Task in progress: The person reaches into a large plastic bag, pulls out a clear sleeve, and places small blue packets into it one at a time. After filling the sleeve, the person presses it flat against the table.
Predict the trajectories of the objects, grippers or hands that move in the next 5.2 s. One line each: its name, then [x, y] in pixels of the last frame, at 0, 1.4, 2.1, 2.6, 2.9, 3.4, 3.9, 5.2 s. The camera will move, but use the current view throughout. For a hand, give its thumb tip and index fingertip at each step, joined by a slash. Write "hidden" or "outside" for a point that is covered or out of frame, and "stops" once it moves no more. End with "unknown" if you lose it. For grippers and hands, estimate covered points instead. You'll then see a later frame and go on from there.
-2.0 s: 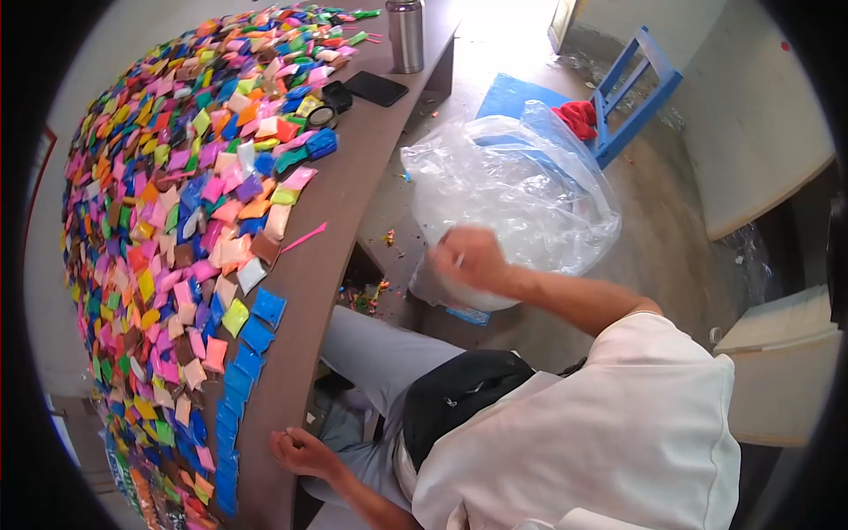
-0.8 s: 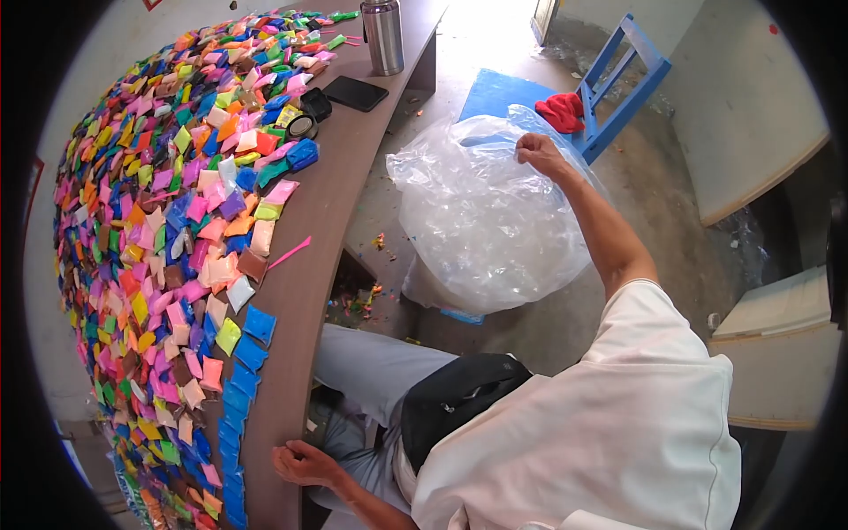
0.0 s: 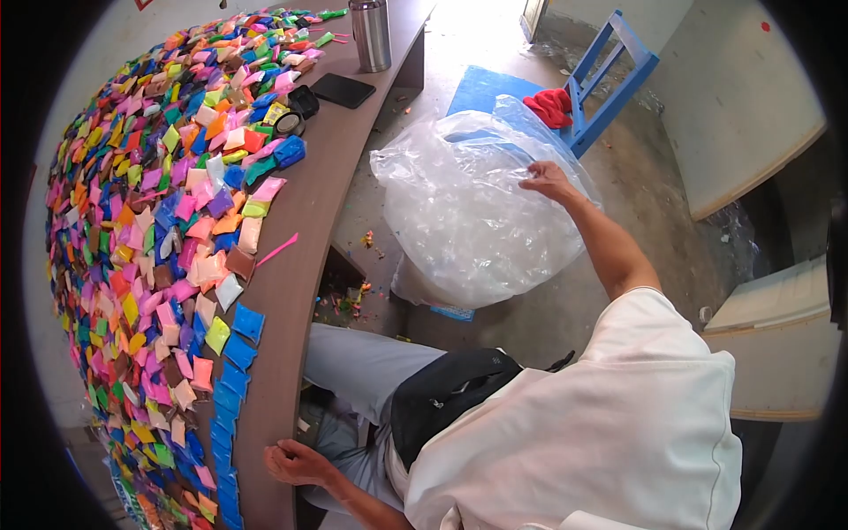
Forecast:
large translucent plastic bag: [480, 209] [480, 207] [480, 207] [480, 207] [479, 207] [477, 214] [478, 212] [420, 264]
clear plastic sleeve: hidden hidden [466, 221] [458, 225] [463, 226] [445, 222] [389, 238] [299, 397]
left hand: [276, 443]/[282, 450] [338, 341]/[345, 344] [461, 250]/[452, 267] [452, 246]/[452, 267] [454, 245]/[454, 266] [413, 242]/[425, 268] [351, 284]/[380, 304] [306, 457]/[320, 445]
right hand: [520, 184]/[529, 171] [489, 175]/[481, 157] [476, 267]/[462, 220] [485, 225]/[479, 195] [498, 205]/[495, 195] [524, 185]/[524, 187] [523, 185]/[523, 172] [304, 381]/[287, 367]

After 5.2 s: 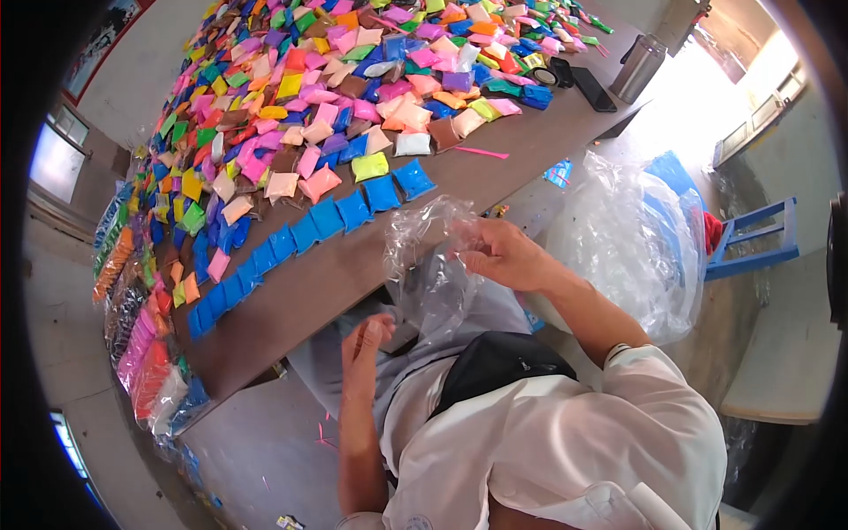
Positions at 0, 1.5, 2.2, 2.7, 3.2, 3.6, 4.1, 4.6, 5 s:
clear plastic sleeve: [431, 268] [390, 269] [387, 271] [413, 266] [419, 268] [410, 266] [414, 273] [409, 271] [405, 283]
left hand: [375, 323]/[389, 323] [368, 316]/[381, 316] [371, 320]/[386, 323] [387, 320]/[401, 330] [393, 319]/[406, 333] [395, 325]/[408, 330] [389, 330]/[396, 310] [401, 330]/[395, 309] [394, 325]/[399, 318]
right hand: [463, 257]/[451, 236] [442, 238]/[441, 244] [450, 255]/[449, 223] [433, 208]/[434, 215] [451, 229]/[455, 222] [416, 317]/[426, 307] [422, 355]/[389, 311] [410, 360]/[390, 297] [410, 351]/[389, 308]

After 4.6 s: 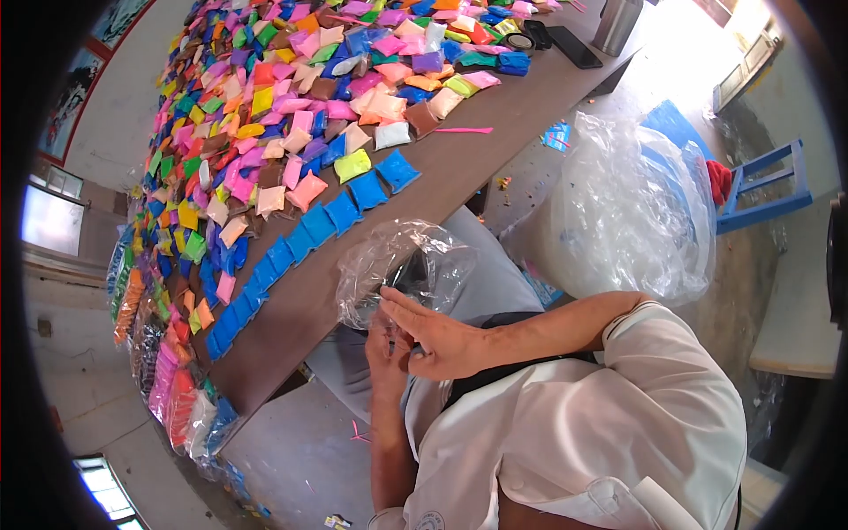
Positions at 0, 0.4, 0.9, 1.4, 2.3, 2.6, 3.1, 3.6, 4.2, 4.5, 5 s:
clear plastic sleeve: [401, 266] [400, 279] [399, 290] [404, 290] [411, 273] [400, 260] [385, 219] [384, 241] [380, 241] [391, 240] [390, 265]
left hand: [402, 327]/[396, 305] [395, 323]/[402, 314] [398, 324]/[404, 320] [394, 328]/[404, 325] [400, 311]/[407, 313] [366, 310]/[381, 318] [326, 313]/[349, 302] [332, 287]/[334, 289] [324, 290]/[319, 279] [319, 296]/[317, 290] [325, 294]/[322, 284]
right hand: [415, 356]/[384, 296] [412, 347]/[386, 306] [392, 259]/[372, 236] [409, 260]/[397, 246] [378, 228]/[335, 219] [382, 191]/[378, 185] [452, 152]/[451, 152] [450, 202]/[448, 195] [448, 198]/[453, 180] [472, 224]/[484, 209] [408, 312]/[381, 281]

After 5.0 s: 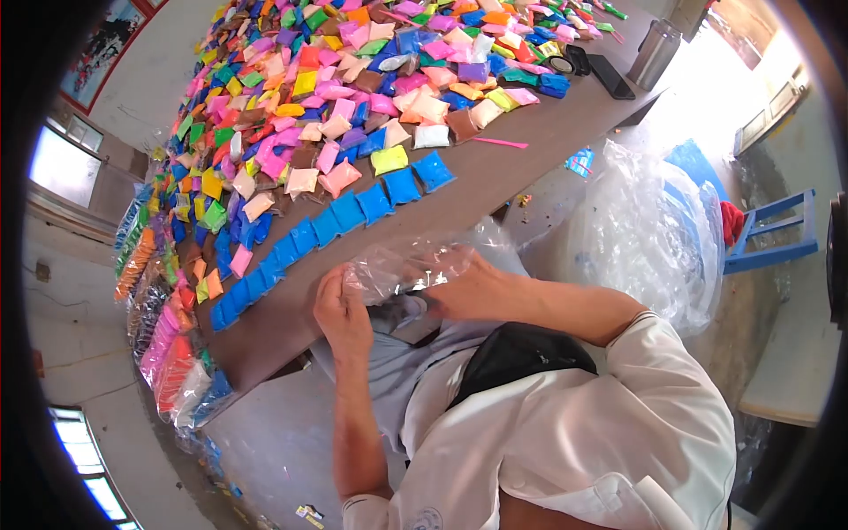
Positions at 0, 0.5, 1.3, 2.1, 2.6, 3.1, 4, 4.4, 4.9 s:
clear plastic sleeve: [419, 260] [412, 242] [404, 260] [404, 249] [404, 265] [403, 269] [413, 262] [397, 264] [385, 269]
left hand: [350, 278]/[347, 269] [332, 284]/[335, 283] [329, 292]/[334, 290] [337, 286]/[340, 288] [331, 289]/[339, 293] stops
right hand: [429, 307]/[409, 274] [388, 309]/[374, 293] [453, 277]/[447, 248] [394, 300]/[382, 288] [427, 289]/[410, 268] [426, 308]/[412, 292] [461, 265]/[457, 230] [397, 226]/[398, 217] [345, 271]/[333, 256]

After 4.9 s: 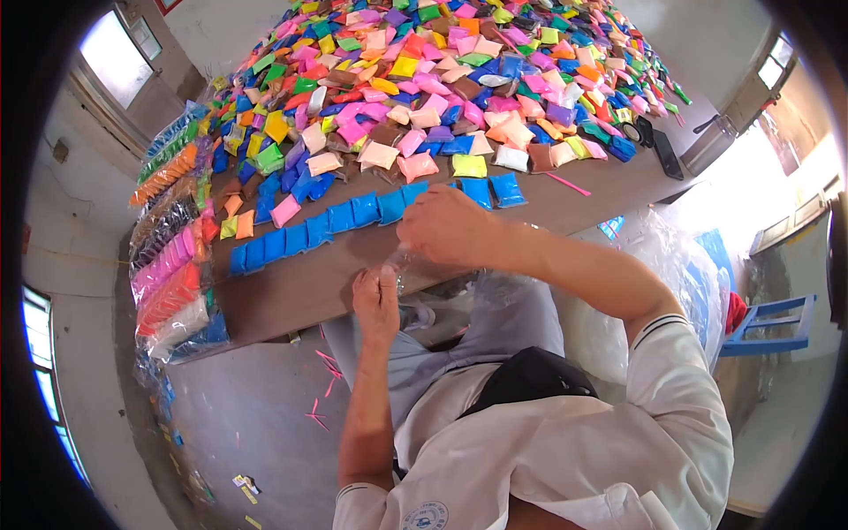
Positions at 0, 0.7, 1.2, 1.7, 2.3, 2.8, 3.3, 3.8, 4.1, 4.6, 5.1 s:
clear plastic sleeve: [450, 262] [460, 251] [463, 244] [439, 250] [423, 247] [429, 246] [426, 250] [429, 247] [428, 247] [424, 250] [419, 239]
small blue packet: [506, 191] [506, 191] [506, 191] [506, 191] [502, 190] [502, 191] [480, 198] [509, 185] [505, 183] [521, 176] [403, 254]
left hand: [388, 271]/[392, 271] [393, 272]/[395, 273] [393, 270]/[394, 271] [351, 261]/[358, 263] [349, 271]/[358, 273] [353, 272]/[359, 272] [353, 273]/[360, 275] [352, 271]/[360, 271] [352, 270]/[361, 272] stops
right hand: [416, 252]/[408, 234] [418, 184]/[419, 173] [426, 306]/[416, 287] [426, 313]/[423, 292] [522, 208]/[504, 185] [497, 199]/[494, 179] [481, 213]/[466, 185] [510, 184]/[507, 162] [500, 196]/[503, 167] [518, 178]/[526, 154] [399, 256]/[414, 237]

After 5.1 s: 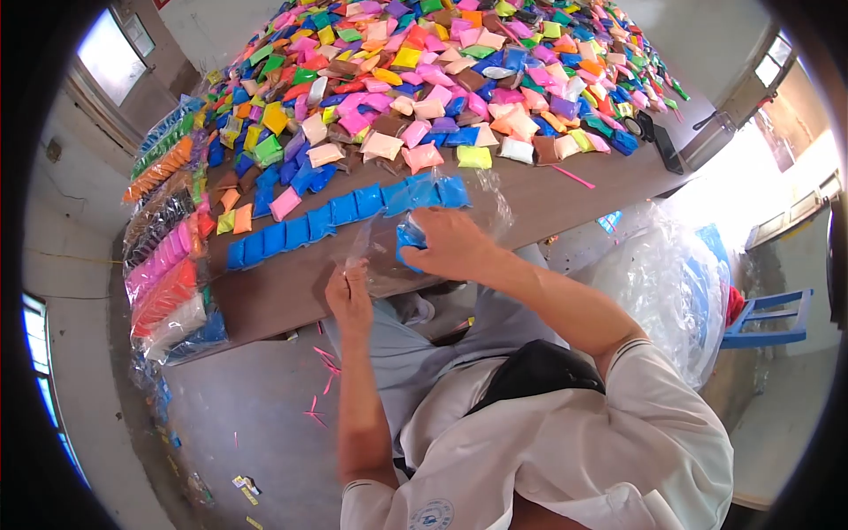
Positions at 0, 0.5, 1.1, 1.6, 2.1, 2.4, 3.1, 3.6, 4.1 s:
clear plastic sleeve: [427, 231] [426, 233] [438, 238] [439, 236] [432, 239] [441, 244] stops
small blue packet: [411, 246] [378, 270] [380, 280] stops
left hand: [351, 263]/[364, 262] [352, 262]/[360, 268] [356, 261]/[363, 272] [367, 264]/[364, 272] [376, 266]/[367, 265] stops
right hand: [407, 248]/[423, 228] [399, 288]/[387, 260] [389, 286]/[395, 268] [387, 286]/[391, 270] [428, 241]/[432, 234] [459, 185]/[452, 170] [470, 203]/[444, 178] [462, 208]/[437, 173] [438, 203]/[420, 164]

